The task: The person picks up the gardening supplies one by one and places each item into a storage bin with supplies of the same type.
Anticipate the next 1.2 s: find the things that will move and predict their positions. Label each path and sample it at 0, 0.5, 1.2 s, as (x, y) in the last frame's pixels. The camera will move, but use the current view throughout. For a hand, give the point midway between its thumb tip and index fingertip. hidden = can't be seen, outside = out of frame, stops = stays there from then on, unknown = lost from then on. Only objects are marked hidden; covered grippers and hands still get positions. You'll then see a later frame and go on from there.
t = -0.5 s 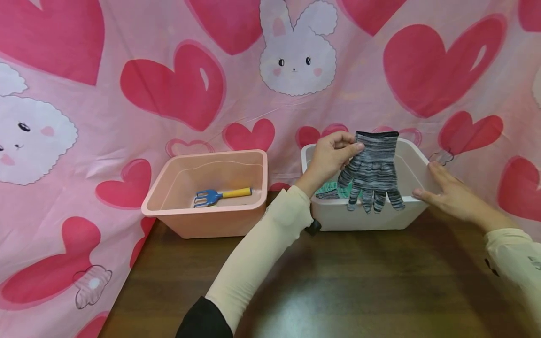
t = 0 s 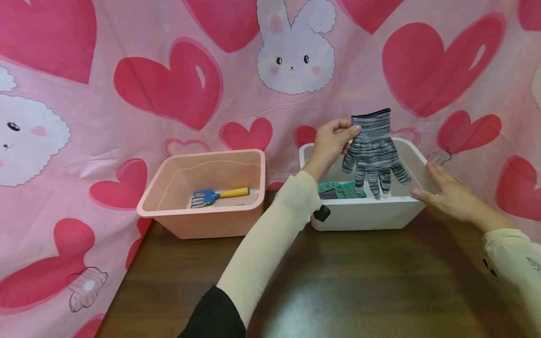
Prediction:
gray striped knit glove: (374, 153) (372, 157) (355, 187)

